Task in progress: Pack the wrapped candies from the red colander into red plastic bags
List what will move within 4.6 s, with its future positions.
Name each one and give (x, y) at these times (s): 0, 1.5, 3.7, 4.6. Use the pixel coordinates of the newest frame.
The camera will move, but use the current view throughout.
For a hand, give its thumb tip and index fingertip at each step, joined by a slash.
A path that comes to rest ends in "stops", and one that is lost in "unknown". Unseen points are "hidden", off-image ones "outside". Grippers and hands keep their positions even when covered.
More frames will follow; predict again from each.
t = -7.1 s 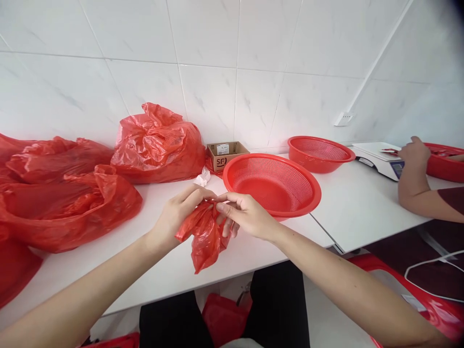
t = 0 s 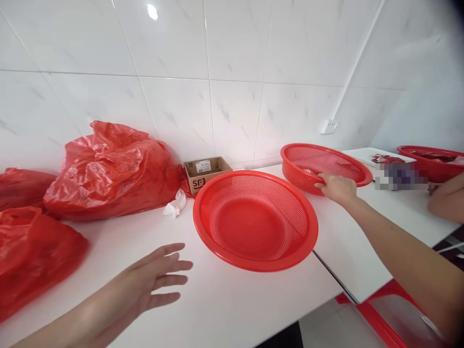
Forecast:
red plastic colander: (324, 169) (219, 236) (240, 212) (240, 212)
small red plastic bag: hidden hidden (185, 286) (192, 331)
right hand: (319, 181)/(319, 175) (250, 281)/(222, 275) (196, 282)/(202, 261) (221, 286)/(224, 269)

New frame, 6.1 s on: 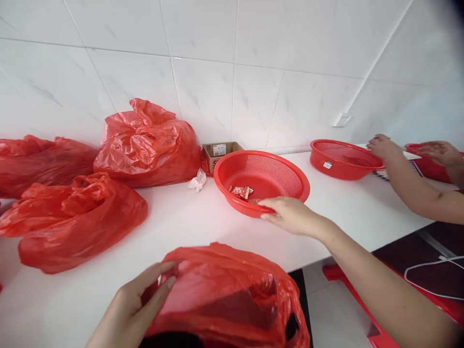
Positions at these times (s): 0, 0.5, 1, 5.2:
red plastic colander: (261, 183) (270, 197) stops
small red plastic bag: (228, 298) (216, 291) hidden (207, 264)
red and white candy packet: (242, 192) (242, 192) (256, 188) (223, 241)
left hand: (172, 281)/(178, 259) (163, 263)/(173, 246) unknown
right hand: (262, 216)/(255, 204) (253, 211)/(240, 192) (263, 197)/(251, 190) (252, 219)/(251, 218)

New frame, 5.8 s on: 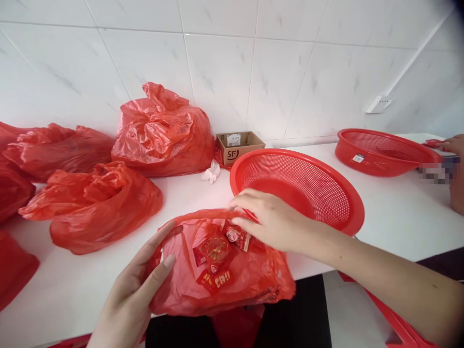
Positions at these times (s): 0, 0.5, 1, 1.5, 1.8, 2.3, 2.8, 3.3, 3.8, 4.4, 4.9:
red plastic colander: (297, 192) (326, 175) (333, 168) stops
small red plastic bag: (219, 263) (216, 264) (226, 260) (227, 233) (207, 232) (206, 225) (207, 205) (214, 206) (236, 204) (235, 228) (217, 217)
left hand: (177, 254)/(169, 226) (169, 260)/(159, 231) unknown
right hand: (236, 226)/(228, 220) (282, 205)/(282, 189) (307, 239)/(282, 222) (316, 116)/(315, 92) (258, 129)/(258, 104) (213, 153)/(211, 145) (222, 164)/(219, 159) (225, 166)/(216, 158) (253, 158)/(253, 170) (215, 166)/(218, 177) (226, 186)/(226, 182)

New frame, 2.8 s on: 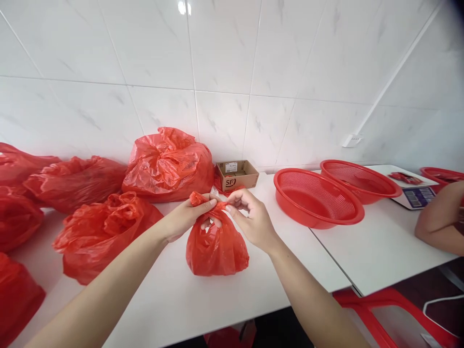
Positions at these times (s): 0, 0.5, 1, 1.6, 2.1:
small red plastic bag: (216, 244) (219, 241) (236, 236) (236, 261) (222, 251)
left hand: (219, 201)/(222, 213) (210, 220)/(223, 217) (223, 236)/(230, 232) (237, 233)/(237, 241) (223, 227)/(225, 232)
right hand: (227, 210)/(226, 206) (228, 208)/(221, 198) (249, 195)/(249, 204) (221, 209)/(222, 216) (229, 225)/(228, 220)

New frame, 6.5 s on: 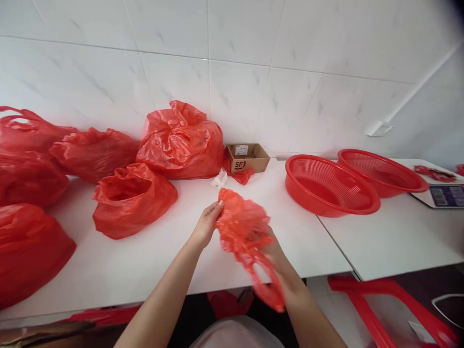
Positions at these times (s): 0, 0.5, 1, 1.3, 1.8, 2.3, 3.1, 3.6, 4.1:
small red plastic bag: (245, 232) (224, 229) (235, 241) (235, 242) (238, 231) (237, 235) (223, 240) (227, 238) (229, 236)
left hand: (227, 198)/(231, 208) (209, 208)/(212, 211) (215, 234)/(214, 223) (219, 229)/(217, 231) (204, 243)/(210, 237) (196, 231)/(194, 225) (184, 230)/(184, 229) (226, 233)/(226, 231) (200, 224)/(204, 222)

